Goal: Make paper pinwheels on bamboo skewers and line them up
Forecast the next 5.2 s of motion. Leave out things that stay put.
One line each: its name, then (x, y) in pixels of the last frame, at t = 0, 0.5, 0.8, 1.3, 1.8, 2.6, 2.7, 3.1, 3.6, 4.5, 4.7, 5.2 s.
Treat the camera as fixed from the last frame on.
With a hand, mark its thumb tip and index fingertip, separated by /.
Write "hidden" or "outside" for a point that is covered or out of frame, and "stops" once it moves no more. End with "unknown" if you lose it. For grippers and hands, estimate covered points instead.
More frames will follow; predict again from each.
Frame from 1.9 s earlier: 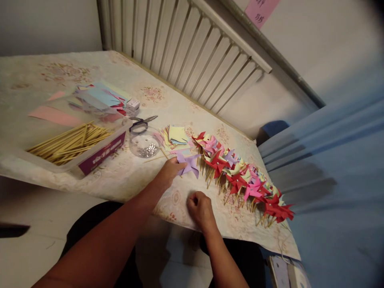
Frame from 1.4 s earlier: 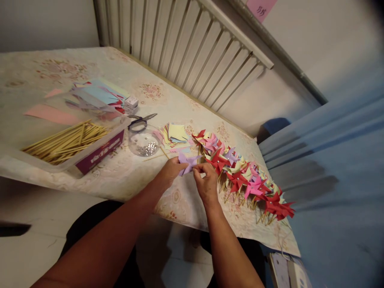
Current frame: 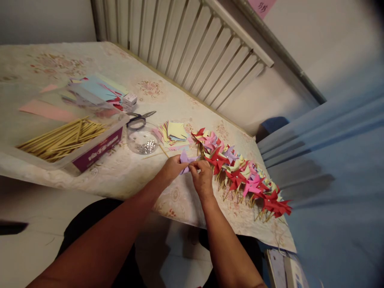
lavender paper pinwheel: (187, 162) (184, 160) (183, 157) (181, 155) (180, 155) (182, 157) (182, 156) (182, 157) (185, 160) (191, 196) (196, 203) (205, 214)
left hand: (190, 164)/(190, 162) (187, 164)/(187, 163) (185, 161)/(184, 161) (183, 159)/(182, 159) (182, 158)/(181, 158) (184, 160)/(183, 158) (184, 160)/(183, 157) (186, 159)/(185, 157) (190, 163)/(189, 158) (194, 199)/(191, 193) (198, 207)/(194, 199) (212, 220)/(204, 210)
right hand: (191, 165)/(190, 168) (190, 164)/(188, 166) (189, 160)/(187, 163) (187, 158)/(185, 161) (185, 158)/(183, 161) (185, 159)/(188, 162) (185, 159)/(188, 162) (185, 159)/(187, 162) (188, 163)/(189, 164) (200, 201)/(197, 198) (202, 208)/(199, 206) (213, 227)/(210, 217)

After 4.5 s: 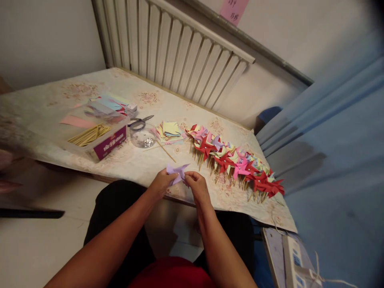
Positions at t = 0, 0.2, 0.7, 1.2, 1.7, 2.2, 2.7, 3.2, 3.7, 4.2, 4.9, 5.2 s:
lavender paper pinwheel: (179, 174) (182, 179) (186, 183) (191, 187) (190, 188) (189, 188) (197, 198) (199, 207) (199, 211) (198, 211) (197, 199) (193, 197)
left hand: (180, 175)/(179, 173) (183, 181)/(182, 176) (189, 185)/(186, 181) (195, 191)/(190, 185) (195, 192)/(191, 186) (194, 192)/(190, 186) (195, 197)/(194, 192) (198, 208)/(199, 204) (200, 210)/(199, 206) (200, 211)/(198, 205) (197, 199)/(194, 192) (197, 201)/(194, 195)
right hand: (185, 176)/(184, 176) (187, 181)/(186, 181) (193, 192)/(192, 186) (199, 191)/(195, 195) (201, 193)/(196, 185) (201, 197)/(195, 187) (212, 194)/(206, 185) (207, 201)/(198, 200) (203, 202)/(195, 202) (202, 202)/(196, 202) (204, 200)/(203, 196) (198, 201)/(201, 203)

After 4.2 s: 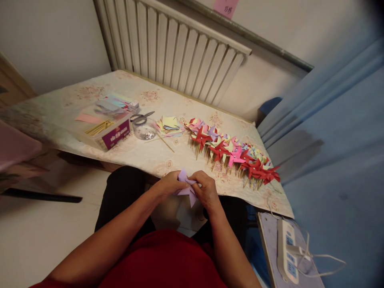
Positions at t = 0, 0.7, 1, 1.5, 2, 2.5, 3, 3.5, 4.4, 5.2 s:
lavender paper pinwheel: (188, 187) (188, 179) (185, 177) (186, 178) (192, 179) (190, 183) (190, 186) (191, 187) (194, 177) (189, 177)
left hand: (189, 187)/(189, 183) (188, 178)/(186, 174) (188, 180)/(187, 177) (188, 181)/(187, 176) (186, 181)/(187, 166) (181, 183)/(185, 183) (184, 187)/(187, 188) (188, 186)/(187, 189) (180, 178)/(181, 178) (187, 186)/(186, 185)
right hand: (192, 180)/(187, 181) (193, 179)/(194, 177) (189, 180)/(192, 182) (188, 180)/(189, 183) (194, 179)/(193, 179) (192, 183)/(192, 183) (191, 184)/(190, 182) (192, 185)/(190, 183) (196, 177)/(196, 178) (190, 178)/(194, 183)

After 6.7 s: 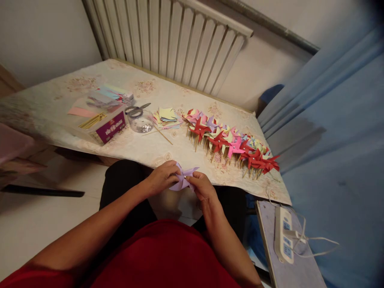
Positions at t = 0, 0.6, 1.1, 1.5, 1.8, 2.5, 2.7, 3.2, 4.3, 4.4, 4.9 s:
lavender paper pinwheel: (182, 178) (183, 178) (183, 173) (182, 173) (181, 173) (154, 154) (153, 154) (158, 153) stops
bamboo skewer: (164, 136) (164, 136) (164, 136) (164, 136) (164, 136) (164, 136) (164, 136) (162, 136) (176, 150) (180, 152) (185, 155)
left hand: (178, 177)/(181, 179) (181, 178)/(181, 178) (186, 178)/(185, 173) (186, 175)/(185, 174) (186, 175)/(185, 172) (155, 155)/(157, 152) (153, 154)/(155, 152) (157, 154)/(160, 152) stops
right hand: (185, 177)/(186, 179) (184, 177)/(185, 178) (185, 175)/(184, 175) (185, 175)/(186, 178) (184, 175)/(186, 178) (185, 162)/(185, 162) (181, 155)/(179, 154) (174, 146)/(171, 146) (186, 160)/(182, 157) (191, 163)/(187, 161) (193, 163)/(191, 161)

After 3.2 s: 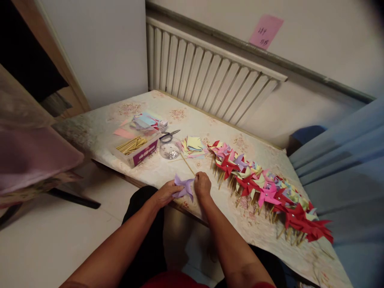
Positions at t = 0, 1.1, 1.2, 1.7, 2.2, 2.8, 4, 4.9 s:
bamboo skewer: (188, 166) (201, 183) (206, 187) (211, 192) (208, 189) (221, 200) (231, 208) (234, 213)
right hand: (198, 178)/(195, 176) (210, 196)/(206, 192) (215, 202)/(210, 197) (217, 202)/(215, 199) (214, 196)/(209, 193) (220, 202)/(217, 196) (230, 204)/(228, 204) (233, 204)/(229, 203)

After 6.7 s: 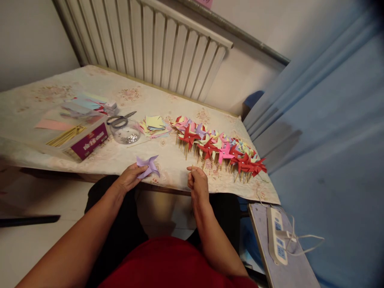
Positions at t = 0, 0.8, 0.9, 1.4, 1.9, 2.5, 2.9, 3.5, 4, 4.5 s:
bamboo skewer: (191, 177) (191, 183) stops

